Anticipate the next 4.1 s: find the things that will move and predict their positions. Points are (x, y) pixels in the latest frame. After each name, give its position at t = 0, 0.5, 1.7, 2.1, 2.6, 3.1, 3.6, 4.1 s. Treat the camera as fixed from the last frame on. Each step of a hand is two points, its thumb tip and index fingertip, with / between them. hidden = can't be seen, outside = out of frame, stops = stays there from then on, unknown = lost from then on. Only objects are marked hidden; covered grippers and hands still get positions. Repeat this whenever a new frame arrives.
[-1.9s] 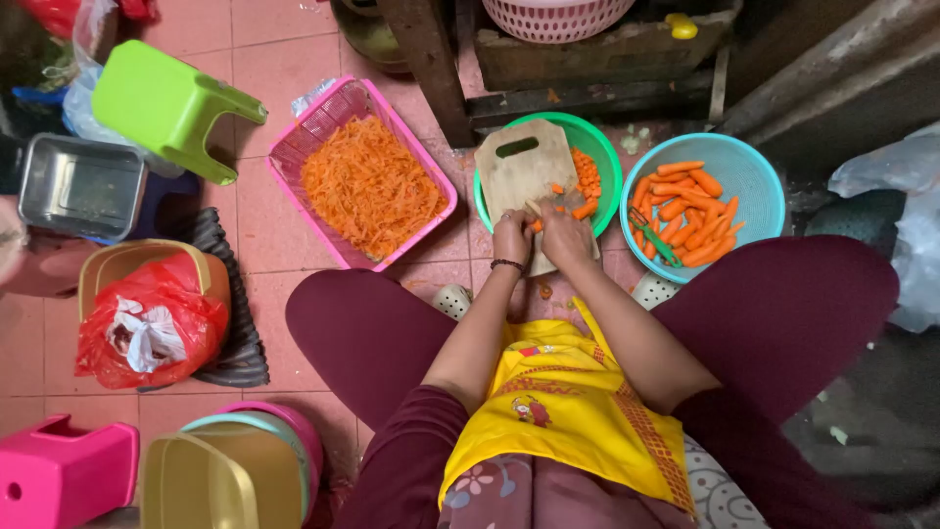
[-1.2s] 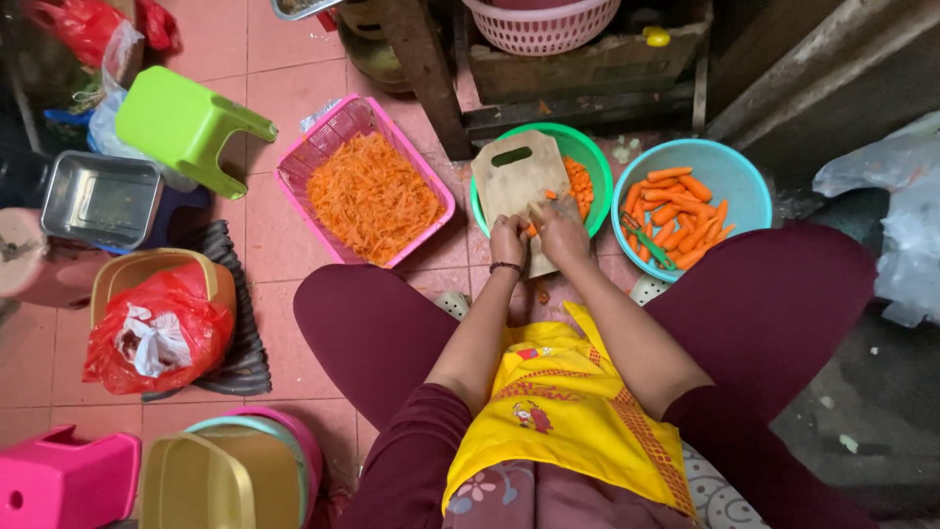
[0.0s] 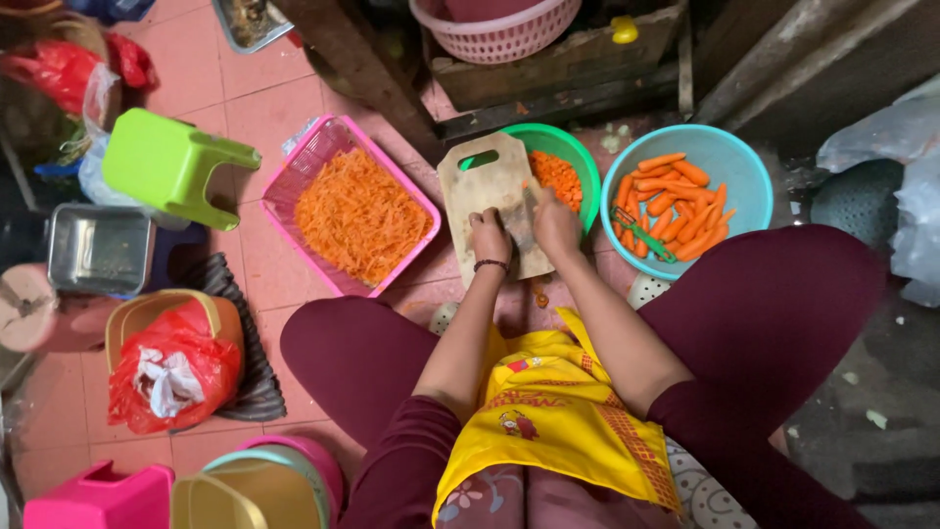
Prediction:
kitchen knife with wooden handle: (530, 201) (611, 163) (508, 199) (502, 204) (510, 210) (502, 214) (532, 209) (516, 213)
left hand: (505, 229)/(495, 212) (588, 182)/(582, 189) (510, 217)/(503, 212) (512, 217)/(506, 213) (508, 225)/(506, 220) (512, 224)/(504, 222) (511, 231)/(505, 218) (505, 234)/(498, 227)
right hand: (537, 207)/(545, 192) (609, 176)/(619, 169) (518, 212)/(517, 201) (512, 215)/(512, 203) (516, 222)/(518, 205) (513, 228)/(512, 212) (537, 220)/(543, 211) (522, 227)/(528, 220)

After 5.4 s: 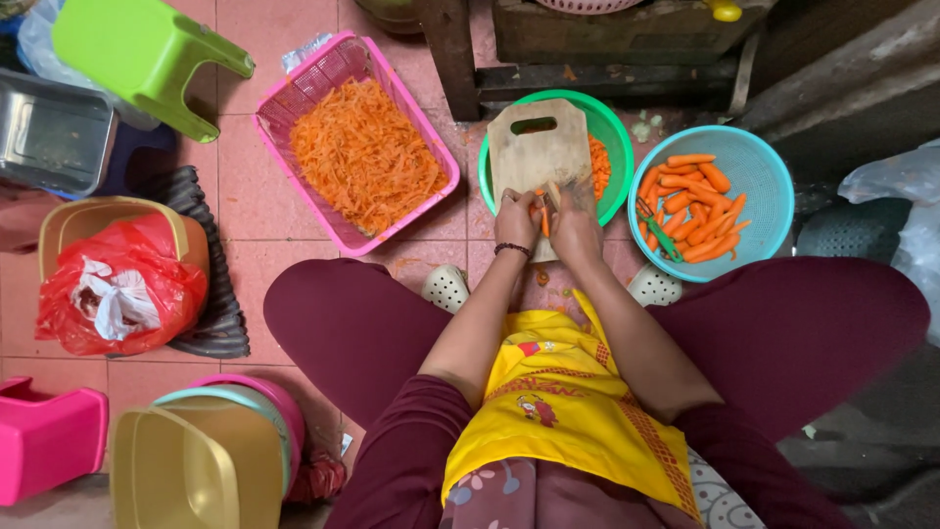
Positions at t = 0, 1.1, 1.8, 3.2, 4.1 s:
kitchen knife with wooden handle: (552, 195) (579, 185) (557, 193) (551, 192) (583, 169)
left hand: (539, 213)/(538, 210) (540, 226)/(547, 214) (555, 222)/(547, 202) (545, 220)/(540, 207) (524, 220)/(500, 191)
right hand: (557, 209)/(559, 198) (584, 199)/(587, 188) (567, 210)/(566, 190) (560, 210)/(562, 195) (592, 172)/(598, 168)

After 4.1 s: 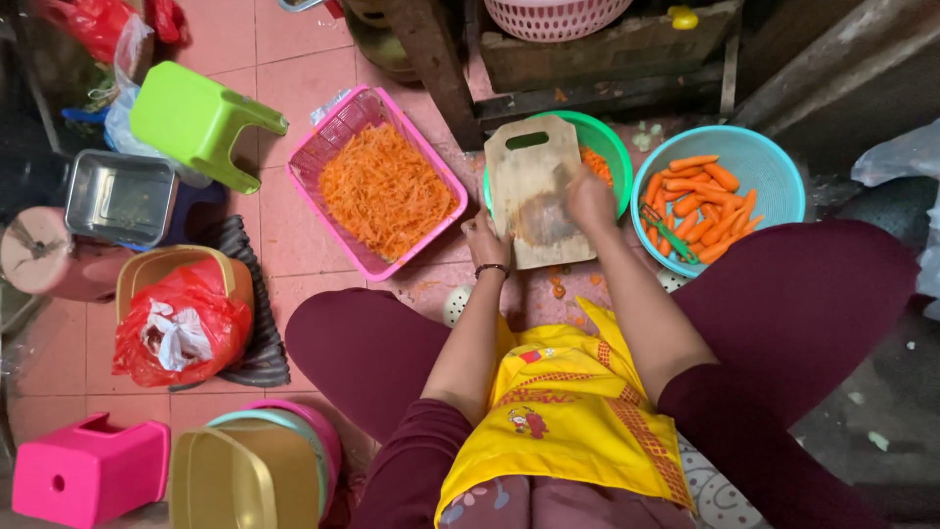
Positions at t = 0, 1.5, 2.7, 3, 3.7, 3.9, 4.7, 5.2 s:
kitchen knife with wooden handle: (564, 182) (779, 185) (677, 152) (596, 180) (557, 201) (555, 198) (568, 214) (561, 207)
thick peeled carrot: hidden hidden (652, 148) (567, 197) (549, 220) (545, 214) (497, 203) (532, 214)
left hand: (513, 236)/(487, 210) (725, 188)/(712, 184) (661, 161)/(652, 134) (571, 212)/(568, 188) (552, 229)/(549, 213) (550, 227)/(545, 202) (483, 194)/(478, 189) (537, 227)/(518, 213)
right hand: (572, 184)/(578, 179) (780, 175)/(779, 191) (678, 162)/(684, 155) (606, 190)/(610, 178) (563, 211)/(568, 203) (562, 211)/(567, 195) (572, 233)/(578, 225) (571, 221)/(575, 209)

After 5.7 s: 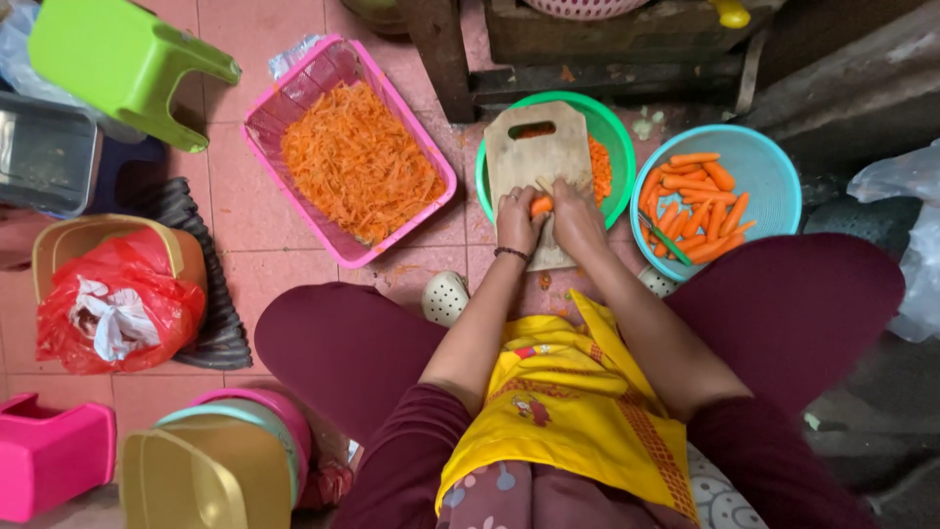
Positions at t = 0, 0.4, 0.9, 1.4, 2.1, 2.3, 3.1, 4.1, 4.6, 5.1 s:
kitchen knife with wooden handle: (546, 188) (544, 194) (547, 199) (552, 198) (550, 201) (552, 203) (545, 202) (538, 199) (572, 196) (554, 197)
thick peeled carrot: (539, 206) (539, 209) (538, 208) (539, 206) (541, 212) (544, 209) (544, 218) (545, 222) (546, 225) (546, 215)
left hand: (550, 216)/(540, 197) (544, 221)/(533, 200) (541, 214)/(528, 211) (543, 213)/(536, 206) (543, 218)/(537, 210) (550, 214)/(544, 206) (546, 220)/(539, 211) (534, 209)/(534, 211) (546, 227)/(551, 221) (545, 223)/(541, 208)
right hand: (558, 210)/(558, 194) (559, 218)/(553, 201) (563, 214)/(560, 204) (566, 220)/(564, 202) (563, 224)/(559, 203) (566, 224)/(560, 196) (559, 230)/(552, 193) (553, 227)/(549, 194) (581, 210)/(582, 194) (566, 224)/(567, 212)

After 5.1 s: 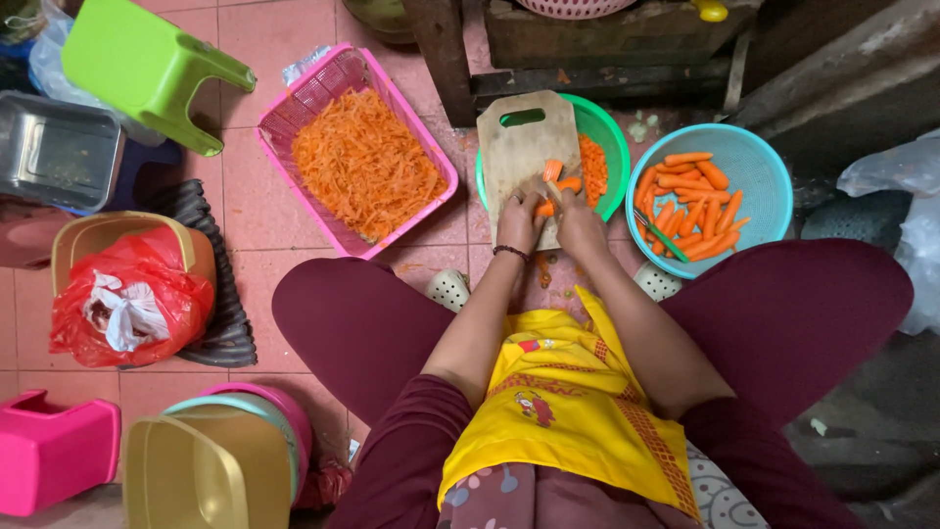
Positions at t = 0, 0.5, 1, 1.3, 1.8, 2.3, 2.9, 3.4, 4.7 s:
kitchen knife with wooden handle: (552, 191) (549, 190) (544, 189) (539, 188) (541, 190) (606, 180) (570, 181) (555, 190) (593, 168)
thick peeled carrot: (545, 210) (542, 209) (543, 208) (543, 208) (537, 209) (577, 192) (543, 195) (549, 209) (547, 210)
left hand: (544, 218)/(539, 203) (541, 214)/(538, 205) (539, 211)/(536, 207) (539, 206)/(538, 203) (540, 206)/(536, 207) (575, 174)/(578, 168) (541, 196)/(541, 186) (549, 207)/(544, 203) (544, 200)/(558, 199)
right hand: (564, 218)/(565, 206) (561, 217)/(564, 201) (563, 216)/(562, 193) (557, 216)/(556, 193) (555, 213)/(554, 194) (615, 195)/(618, 178) (578, 202)/(583, 190) (560, 205)/(566, 194) (602, 187)/(611, 173)

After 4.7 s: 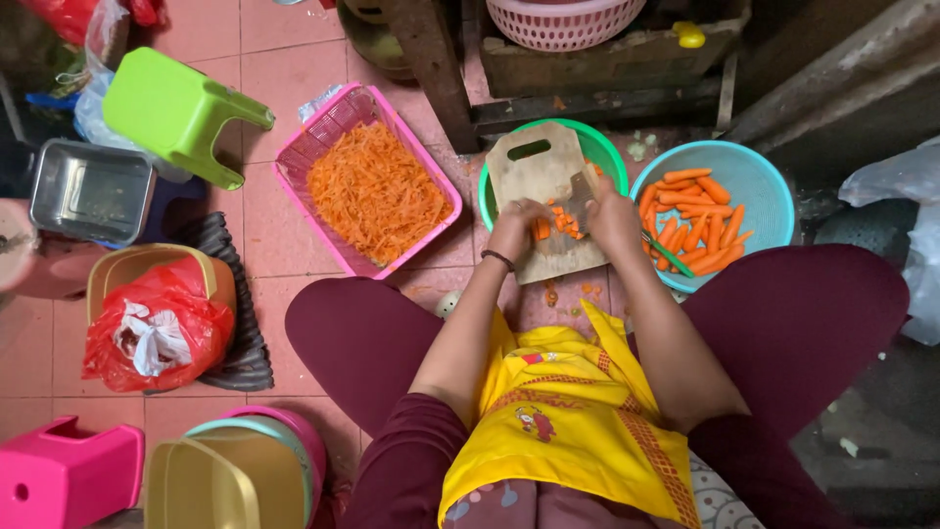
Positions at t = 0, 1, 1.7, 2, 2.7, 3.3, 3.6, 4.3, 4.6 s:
kitchen knife with wooden handle: (582, 187) (548, 202) (536, 210) (543, 204) (620, 170) (552, 198) (544, 196) stops
thick peeled carrot: (540, 228) (540, 223) (538, 226) (536, 221) (589, 187) (522, 187) (538, 216) stops
left hand: (537, 219)/(550, 217) (539, 228)/(536, 218) (535, 227)/(535, 225) (532, 223)/(531, 222) (591, 202)/(590, 192) (509, 186)/(510, 181) (533, 213)/(530, 209) stops
right hand: (591, 204)/(600, 190) (560, 223)/(562, 215) (543, 232)/(545, 218) (552, 224)/(554, 209) (623, 184)/(634, 172) (559, 217)/(568, 200) (550, 208)/(555, 190) (548, 221)/(547, 201) (552, 220)/(555, 202)

